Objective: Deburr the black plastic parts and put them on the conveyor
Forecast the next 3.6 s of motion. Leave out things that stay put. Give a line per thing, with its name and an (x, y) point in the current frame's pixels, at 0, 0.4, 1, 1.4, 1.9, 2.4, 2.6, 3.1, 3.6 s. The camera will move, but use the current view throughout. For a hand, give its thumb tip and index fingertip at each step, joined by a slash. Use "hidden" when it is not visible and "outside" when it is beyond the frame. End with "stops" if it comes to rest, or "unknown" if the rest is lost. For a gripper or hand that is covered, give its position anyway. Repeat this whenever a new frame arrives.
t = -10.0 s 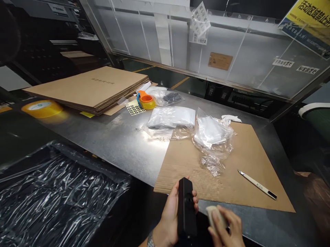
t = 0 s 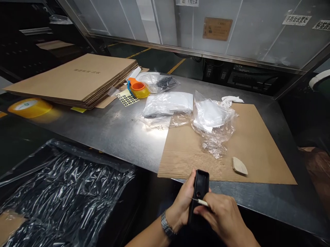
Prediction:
black plastic housing: (199, 198) (204, 213) (194, 199) (195, 198) (200, 206) (198, 203) (197, 202) (197, 184) (204, 157)
cream-handled utility knife: (206, 204) (218, 189) (226, 192) (213, 203) (223, 179) (232, 185) (233, 184) (265, 164) (270, 172)
left hand: (195, 169)/(207, 184) (201, 178)/(217, 202) (189, 168)/(204, 173) (187, 167)/(198, 166) (197, 175)/(212, 197) (196, 172)/(214, 184) (195, 171)/(213, 180) (196, 165)/(202, 169) (202, 149)/(197, 141)
right hand: (195, 207)/(206, 213) (208, 188)/(204, 185) (213, 190)/(213, 197) (202, 211)/(209, 216) (212, 174)/(217, 178) (219, 180)/(225, 195) (222, 182)/(226, 195) (262, 164)/(260, 164) (234, 138)/(228, 136)

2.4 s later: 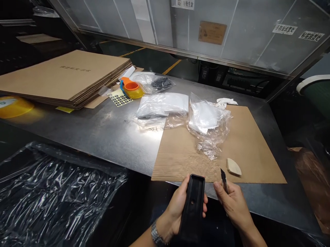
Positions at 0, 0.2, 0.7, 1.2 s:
black plastic housing: (193, 206) (192, 205) (191, 187) (199, 158)
cream-handled utility knife: (226, 187) (227, 186) (257, 165) (261, 172)
left hand: (191, 174)/(209, 186) (190, 173)/(208, 182) (191, 168)/(196, 171) (196, 150)/(192, 143)
right hand: (214, 182)/(219, 196) (216, 184)/(220, 196) (254, 164)/(252, 164) (228, 140)/(222, 138)

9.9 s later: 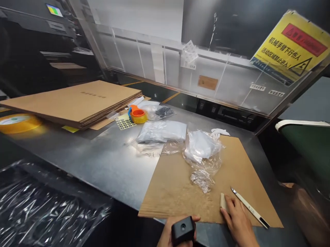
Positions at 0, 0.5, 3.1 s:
black plastic housing: (216, 214) outside (183, 223)
beige wedge-shaped sanding pad: (223, 202) outside outside
right hand: (224, 205)/(224, 195) (188, 246)/(191, 245) outside/(175, 233)

